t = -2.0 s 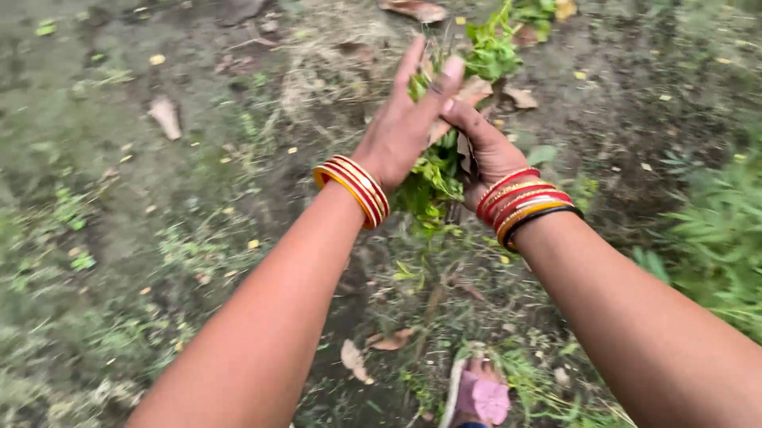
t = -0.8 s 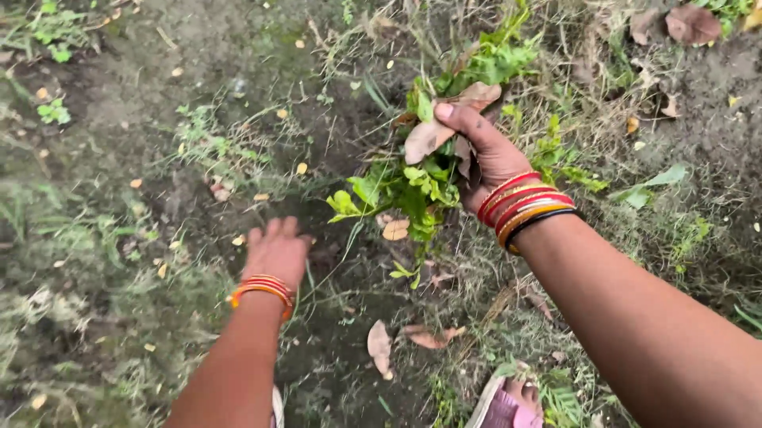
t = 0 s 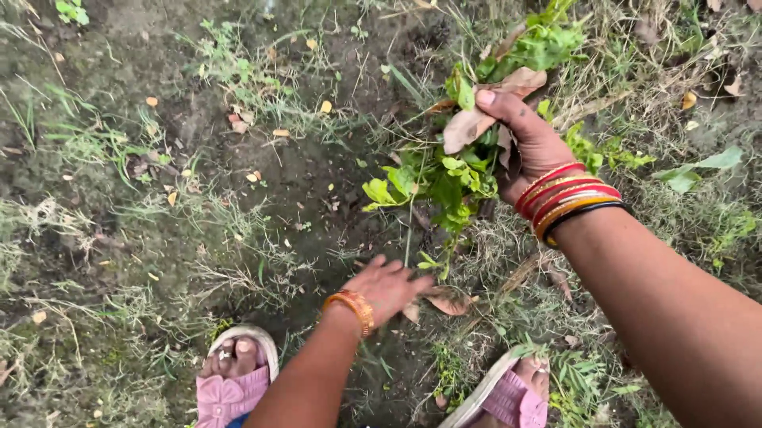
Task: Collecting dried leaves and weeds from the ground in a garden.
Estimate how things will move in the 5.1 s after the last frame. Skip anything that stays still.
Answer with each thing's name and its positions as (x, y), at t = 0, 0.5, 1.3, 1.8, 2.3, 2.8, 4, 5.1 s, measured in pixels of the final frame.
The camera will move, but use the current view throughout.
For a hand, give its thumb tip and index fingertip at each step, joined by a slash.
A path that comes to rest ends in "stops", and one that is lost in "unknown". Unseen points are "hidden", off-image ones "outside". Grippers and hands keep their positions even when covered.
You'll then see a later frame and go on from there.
bunch of green weeds with dry leaves: (472, 139) (497, 133) hidden hidden hidden hidden hidden hidden
small bunch of dry brown leaves: (438, 303) (464, 299) hidden hidden hidden hidden hidden hidden
left hand: (400, 296)/(426, 286) (437, 293)/(447, 281) unknown
right hand: (484, 98)/(475, 97) (516, 92)/(508, 93) unknown

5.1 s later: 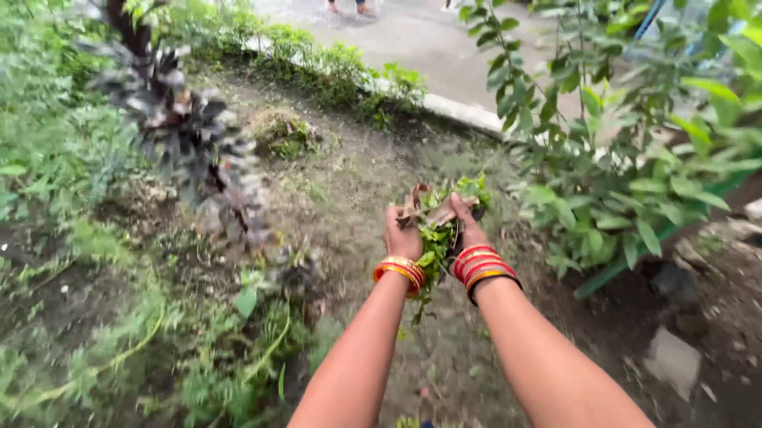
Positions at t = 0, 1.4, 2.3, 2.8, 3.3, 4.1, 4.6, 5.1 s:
bunch of green weeds with dry leaves: (439, 224) (391, 97) (343, 41) (321, 26) (291, 20) (279, 46) (282, 72) (282, 92)
small bunch of dry brown leaves: (412, 204) (370, 99) (326, 47) (306, 31) (278, 27) (270, 52) (275, 78) hidden
left hand: (411, 209)/(406, 213) (371, 105)/(368, 105) (328, 49)/(325, 51) (308, 36)/(305, 36) (282, 32)/(279, 32) (274, 52)/(271, 55) (276, 78)/(272, 78) (273, 100)/(275, 104)
right hand: (455, 194)/(435, 204) (396, 68)/(386, 84) (343, 13)/(336, 28) (320, 2)/(314, 16) outside/(286, 11) (274, 31)/(275, 47) (276, 60)/(275, 69) (277, 82)/(278, 90)

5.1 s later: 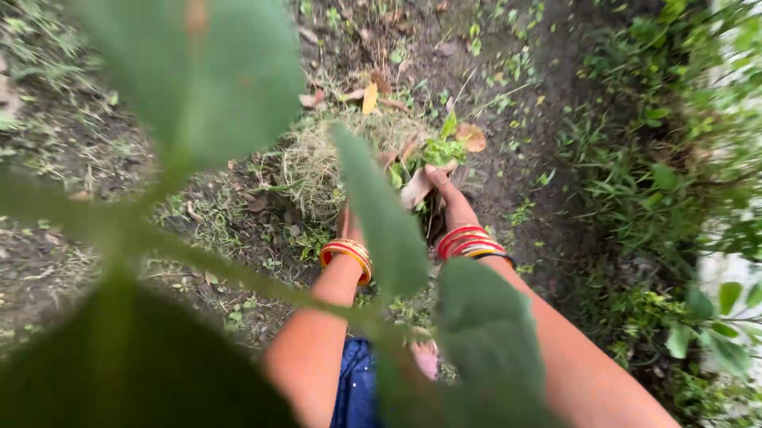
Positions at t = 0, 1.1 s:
left hand: (368, 183)/(371, 185) (377, 194)/(359, 165)
right hand: (433, 166)/(419, 171) (429, 194)/(448, 181)

